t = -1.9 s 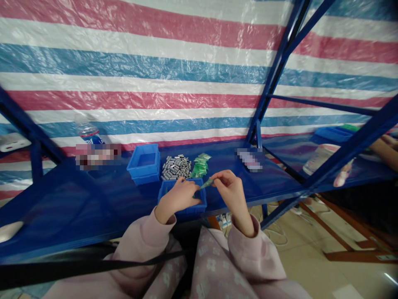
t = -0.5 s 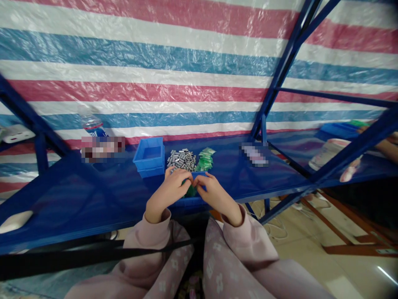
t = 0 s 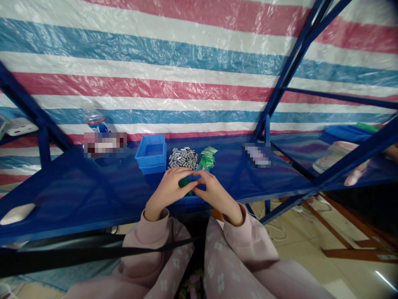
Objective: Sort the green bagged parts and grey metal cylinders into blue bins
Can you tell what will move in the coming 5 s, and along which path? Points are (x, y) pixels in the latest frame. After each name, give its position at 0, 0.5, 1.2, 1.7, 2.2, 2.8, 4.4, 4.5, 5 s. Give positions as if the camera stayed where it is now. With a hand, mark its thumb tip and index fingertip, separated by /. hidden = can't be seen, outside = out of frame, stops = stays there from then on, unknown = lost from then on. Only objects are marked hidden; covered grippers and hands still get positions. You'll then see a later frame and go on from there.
green bagged part: hidden (211, 151) (213, 153) (224, 161) (230, 160) (197, 183) hidden hidden hidden
left hand: (195, 182)/(197, 175) (192, 183)/(195, 179) (191, 182)/(196, 178) (189, 182)/(194, 177) (189, 183)/(194, 178) (189, 182)/(193, 173) (97, 149)/(84, 151) (97, 150)/(87, 151) (92, 150)/(87, 153)
right hand: (194, 187)/(190, 177) (227, 153)/(220, 146) (219, 156)/(213, 149) (225, 164)/(222, 162) (233, 162)/(228, 159) (200, 178)/(196, 172) (191, 189)/(186, 173) stops

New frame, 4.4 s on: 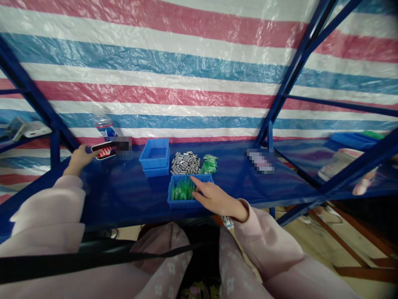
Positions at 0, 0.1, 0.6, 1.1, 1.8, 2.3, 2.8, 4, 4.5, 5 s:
left hand: (104, 151)/(92, 152) (104, 152)/(95, 153) (99, 152)/(95, 154) (105, 157)/(99, 156) (107, 154)/(98, 158) (107, 159)/(98, 157) (120, 140)/(89, 126) (201, 207)/(198, 191) (202, 207)/(196, 195) (202, 207)/(196, 195)
right hand: (193, 192)/(188, 176) (193, 192)/(189, 176) (192, 193)/(188, 177) (192, 193)/(189, 177) (192, 193)/(189, 177) (193, 192)/(189, 176) (196, 192)/(188, 175) (204, 188)/(189, 169) (214, 155)/(209, 151) (212, 157)/(210, 154)

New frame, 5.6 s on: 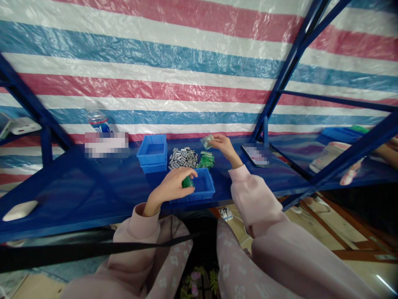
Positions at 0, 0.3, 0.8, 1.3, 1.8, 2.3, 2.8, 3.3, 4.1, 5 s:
green bagged part: (206, 142) (203, 165) (199, 182) (195, 183) hidden hidden hidden hidden hidden hidden
left hand: (193, 188)/(197, 179) (191, 188)/(196, 176) (195, 188)/(195, 172) (197, 188)/(194, 177) (201, 190)/(192, 179) (200, 191)/(193, 177) (197, 189)/(196, 181) stops
right hand: (209, 142)/(208, 140) (210, 164)/(207, 161) (200, 182)/(199, 184) (200, 186)/(193, 186) (196, 190)/(190, 180) (197, 190)/(190, 177) (204, 158)/(202, 156) (208, 151)/(204, 147) unknown

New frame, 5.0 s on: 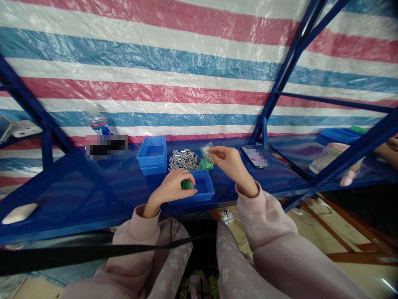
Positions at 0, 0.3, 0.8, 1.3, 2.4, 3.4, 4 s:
green bagged part: (207, 152) (204, 176) (195, 183) (193, 184) hidden hidden hidden
left hand: (196, 190)/(194, 187) (196, 191)/(194, 184) (197, 191)/(195, 178) (197, 191)/(195, 179) (197, 191)/(194, 182) stops
right hand: (212, 155)/(206, 152) (207, 176)/(204, 176) (200, 184)/(196, 183) (199, 185)/(193, 180) (202, 181)/(190, 175) (218, 161)/(212, 157) (221, 157)/(217, 155)

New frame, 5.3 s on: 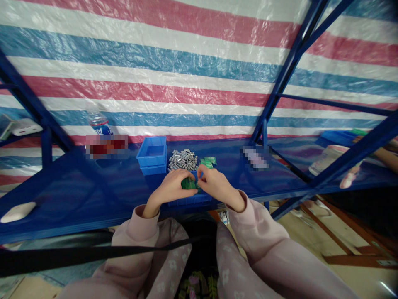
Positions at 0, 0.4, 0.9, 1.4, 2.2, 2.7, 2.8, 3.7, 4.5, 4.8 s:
green bagged part: hidden hidden hidden hidden (209, 161) (209, 161) (210, 161) (209, 155) (198, 185) (197, 185)
right hand: (201, 180)/(197, 178) (199, 183)/(193, 180) (202, 184)/(191, 179) (206, 183)/(194, 179) (215, 165)/(205, 155) (216, 164)/(208, 156) (217, 164)/(210, 156) (214, 156)/(212, 155) (203, 181)/(192, 170) (201, 179)/(191, 167)

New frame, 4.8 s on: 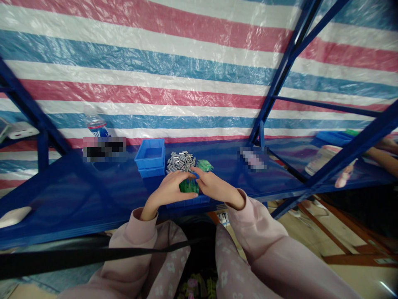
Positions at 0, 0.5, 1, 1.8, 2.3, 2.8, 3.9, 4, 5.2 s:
green bagged part: hidden hidden hidden hidden (204, 164) (206, 167) (199, 177) (198, 187) hidden
right hand: (199, 181)/(189, 168) (199, 184)/(189, 165) (201, 187)/(189, 167) (201, 190)/(189, 170) (210, 168)/(201, 156) (211, 170)/(203, 159) (205, 177)/(199, 172) (204, 183)/(197, 178) (206, 177)/(197, 173)

